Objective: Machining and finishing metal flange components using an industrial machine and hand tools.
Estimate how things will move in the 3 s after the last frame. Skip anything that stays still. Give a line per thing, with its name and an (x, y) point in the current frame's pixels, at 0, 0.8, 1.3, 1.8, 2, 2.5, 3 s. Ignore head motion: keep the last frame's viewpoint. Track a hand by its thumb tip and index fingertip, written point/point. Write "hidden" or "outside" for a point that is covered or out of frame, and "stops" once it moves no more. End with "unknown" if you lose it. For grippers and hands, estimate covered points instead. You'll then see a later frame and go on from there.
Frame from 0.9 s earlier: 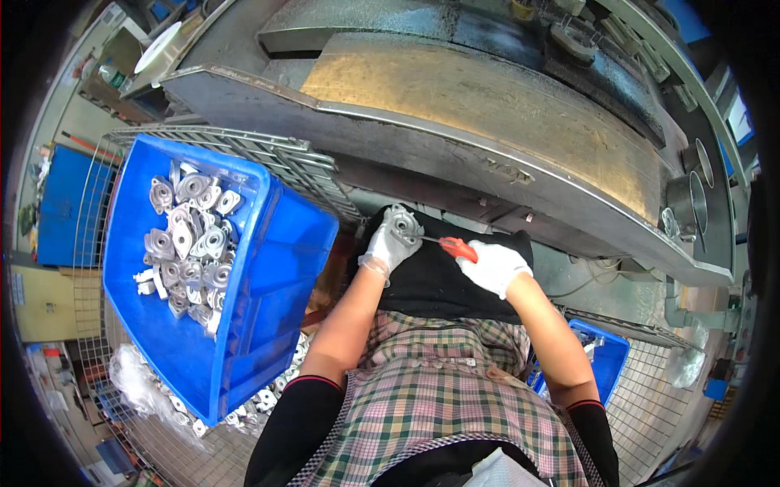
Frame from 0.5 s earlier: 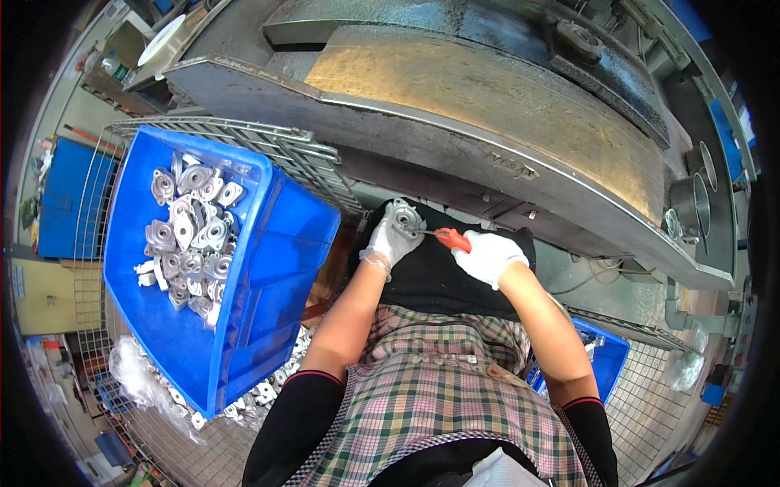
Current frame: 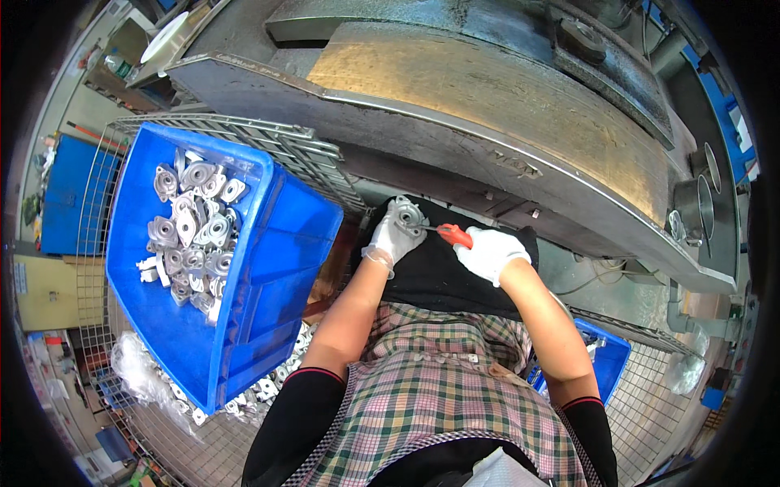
red-handled deburring tool: (451, 233) (457, 231) (456, 229) (447, 234) (451, 232) (444, 216) (437, 208)
right hand: (459, 247)/(469, 243) (465, 244)/(476, 242) (463, 243)/(475, 241) (455, 248)/(466, 243) (459, 246)/(471, 243) (449, 229)/(460, 227) (441, 221)/(452, 219)

